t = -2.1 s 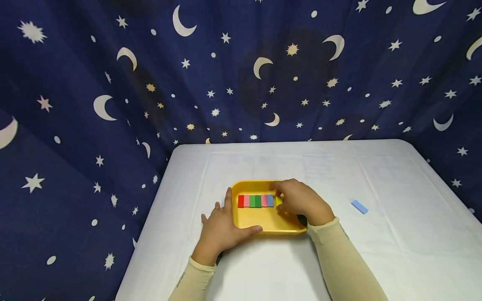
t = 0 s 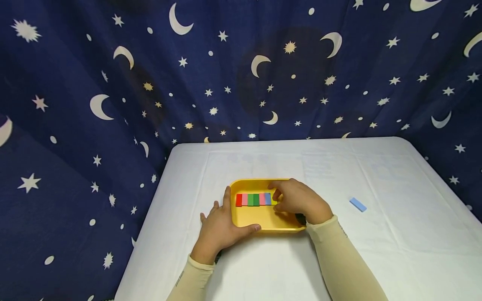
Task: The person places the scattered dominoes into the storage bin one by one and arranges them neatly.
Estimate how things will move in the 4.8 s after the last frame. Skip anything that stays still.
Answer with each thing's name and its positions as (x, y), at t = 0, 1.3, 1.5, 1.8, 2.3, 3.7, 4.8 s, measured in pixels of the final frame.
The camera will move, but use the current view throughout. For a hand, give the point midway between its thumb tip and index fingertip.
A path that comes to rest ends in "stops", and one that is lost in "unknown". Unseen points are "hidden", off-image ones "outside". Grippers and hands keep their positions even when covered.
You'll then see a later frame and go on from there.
light blue domino: (358, 204) (358, 204) (358, 204) (358, 204) (359, 204) (352, 204) (315, 184)
right hand: (279, 200) (346, 191) (359, 198) (366, 198) (369, 200) (357, 202) (321, 181)

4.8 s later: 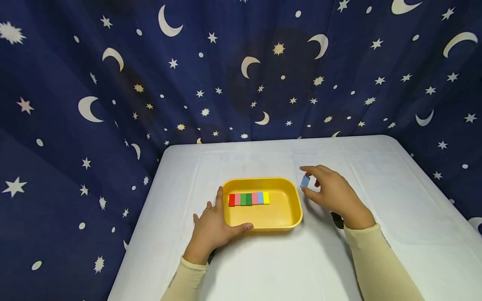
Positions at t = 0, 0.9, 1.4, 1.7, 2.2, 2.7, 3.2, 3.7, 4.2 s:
light blue domino: (305, 181) (266, 173) (264, 188) (268, 197) (272, 196) (272, 195) (272, 198) (272, 199) hidden
right hand: (311, 179) (271, 171) (270, 188) (274, 196) (277, 194) (277, 193) (277, 195) (276, 196) (272, 194)

